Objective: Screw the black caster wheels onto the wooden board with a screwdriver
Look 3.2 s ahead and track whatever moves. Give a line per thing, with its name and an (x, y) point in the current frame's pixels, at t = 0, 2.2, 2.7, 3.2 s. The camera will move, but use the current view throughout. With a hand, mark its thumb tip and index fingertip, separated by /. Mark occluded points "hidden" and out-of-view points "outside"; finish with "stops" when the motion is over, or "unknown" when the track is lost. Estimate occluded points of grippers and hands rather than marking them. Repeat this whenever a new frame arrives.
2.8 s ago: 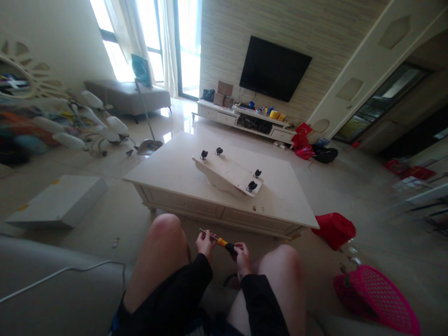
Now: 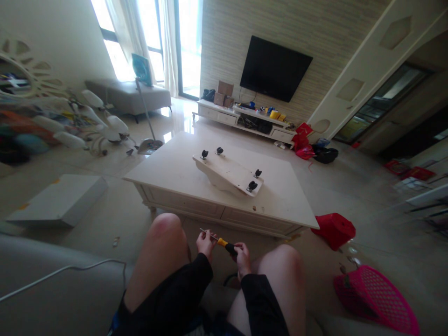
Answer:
left hand: (210, 231)/(209, 232) (230, 211)/(222, 207) (254, 192)/(233, 190) (244, 194)/(228, 186)
right hand: (236, 241)/(234, 243) (228, 247)/(229, 246) unknown

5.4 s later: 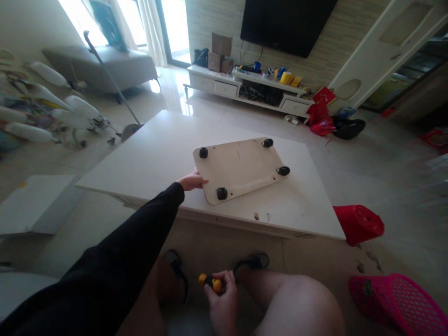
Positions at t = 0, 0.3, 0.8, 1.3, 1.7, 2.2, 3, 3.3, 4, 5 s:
yellow and black screwdriver: (209, 281) (208, 281) (202, 280) (262, 241) (244, 175) (229, 175) (221, 178) (220, 178) (219, 178) (213, 179)
wooden board with black casters: (239, 168) (265, 176) (252, 175) (246, 177) (245, 173) stops
left hand: (213, 182)/(209, 171) (233, 187)/(229, 174) (210, 171)/(205, 163) (203, 182)/(201, 177) (208, 195)/(207, 180) (199, 186)/(207, 174) (206, 178)/(208, 172) (206, 178)/(209, 173) stops
right hand: (208, 282)/(213, 281) (207, 284)/(211, 279) (203, 284)/(207, 279) (259, 243)/(273, 231) (244, 174)/(256, 165) (229, 176)/(237, 166) (221, 179)/(229, 169) (220, 181)/(229, 170) (219, 181)/(226, 169) (216, 185)/(217, 169)

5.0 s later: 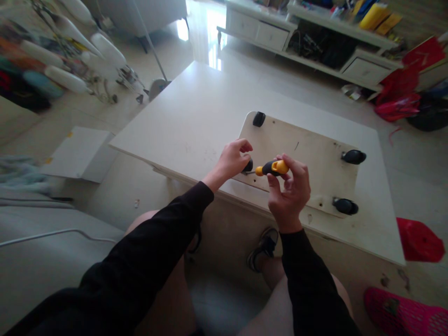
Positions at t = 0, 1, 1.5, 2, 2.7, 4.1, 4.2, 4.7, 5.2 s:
left hand: (245, 155)/(252, 153) (245, 155)/(248, 155) (246, 155)/(248, 154) (251, 173)/(262, 174) (256, 173)/(255, 175) stops

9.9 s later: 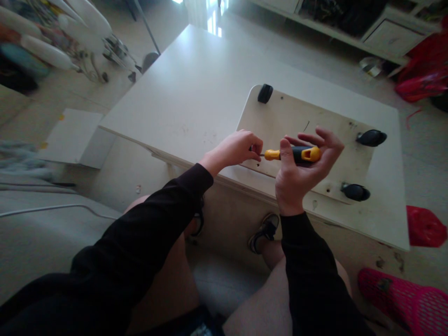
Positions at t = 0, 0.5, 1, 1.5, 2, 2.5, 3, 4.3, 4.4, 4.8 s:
yellow and black screwdriver: (287, 155) (300, 154) (303, 154) (312, 154) (320, 157) (315, 157) (313, 158) (308, 154) (307, 156) (283, 157)
left hand: (260, 159)/(258, 158) (241, 153)/(246, 152) (242, 161)/(243, 159) (251, 161)/(250, 158) (253, 159)/(248, 159) (253, 158)/(248, 159) (243, 155)/(236, 155) (244, 156)/(250, 140) (244, 157)/(249, 141) (245, 152)/(253, 141)
right hand: (282, 143)/(313, 131) (310, 137)/(338, 134) (310, 138)/(341, 133) (320, 138)/(349, 132) (325, 140)/(356, 134) (320, 141)/(348, 136) (320, 140)/(345, 135) (316, 136)/(321, 147) (311, 138)/(319, 147) (273, 150)/(284, 153)

